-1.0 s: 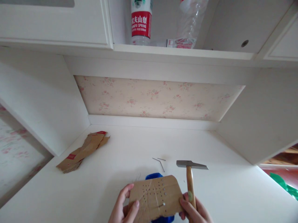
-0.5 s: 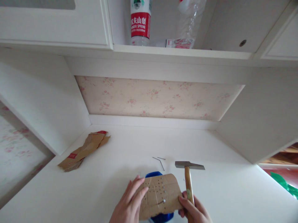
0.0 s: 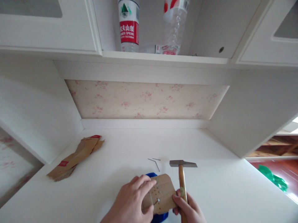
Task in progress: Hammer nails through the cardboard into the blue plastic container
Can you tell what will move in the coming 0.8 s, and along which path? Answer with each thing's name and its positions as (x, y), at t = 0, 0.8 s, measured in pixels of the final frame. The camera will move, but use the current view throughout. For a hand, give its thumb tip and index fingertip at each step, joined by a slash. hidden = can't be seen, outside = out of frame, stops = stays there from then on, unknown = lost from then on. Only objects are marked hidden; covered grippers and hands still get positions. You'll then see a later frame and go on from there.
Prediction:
left hand: (148, 209)/(157, 183) (159, 207)/(169, 199)

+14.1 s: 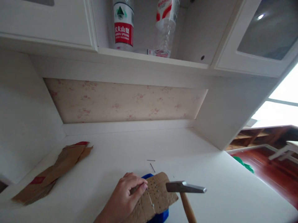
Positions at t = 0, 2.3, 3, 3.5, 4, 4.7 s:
perforated cardboard piece: (151, 197) (145, 170) (148, 168) stops
left hand: (146, 184)/(149, 189) (138, 161)/(141, 166) (143, 165)/(146, 167) (143, 167)/(146, 169) stops

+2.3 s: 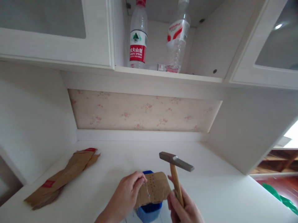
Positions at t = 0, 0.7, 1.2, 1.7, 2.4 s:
wooden-handled hammer: hidden (178, 166) (177, 166) (176, 167) (178, 173)
left hand: (144, 178)/(148, 183) (150, 183)/(153, 186) (150, 185)/(153, 188) (151, 186)/(152, 192) (151, 186)/(154, 191)

